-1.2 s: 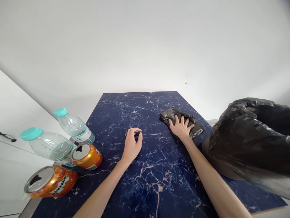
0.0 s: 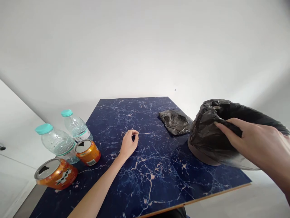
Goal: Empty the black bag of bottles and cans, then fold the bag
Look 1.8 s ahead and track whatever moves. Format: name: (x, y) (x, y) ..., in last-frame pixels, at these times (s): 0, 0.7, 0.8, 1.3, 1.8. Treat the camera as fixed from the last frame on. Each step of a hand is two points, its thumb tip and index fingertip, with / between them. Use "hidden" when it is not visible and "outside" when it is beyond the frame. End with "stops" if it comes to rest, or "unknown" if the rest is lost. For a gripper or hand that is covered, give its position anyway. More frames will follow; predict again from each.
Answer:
small bin lined with a black bag: (224, 133) (154, 126) (150, 122) (146, 117) (146, 117)
left hand: (137, 134)/(139, 134) (121, 127)/(127, 127) (120, 127)/(126, 127) (114, 101)/(111, 95) (117, 83)/(119, 84)
right hand: (215, 126)/(222, 126) (156, 125)/(158, 126) (153, 122)/(155, 121) (167, 82)/(158, 83) (165, 84)/(155, 85)

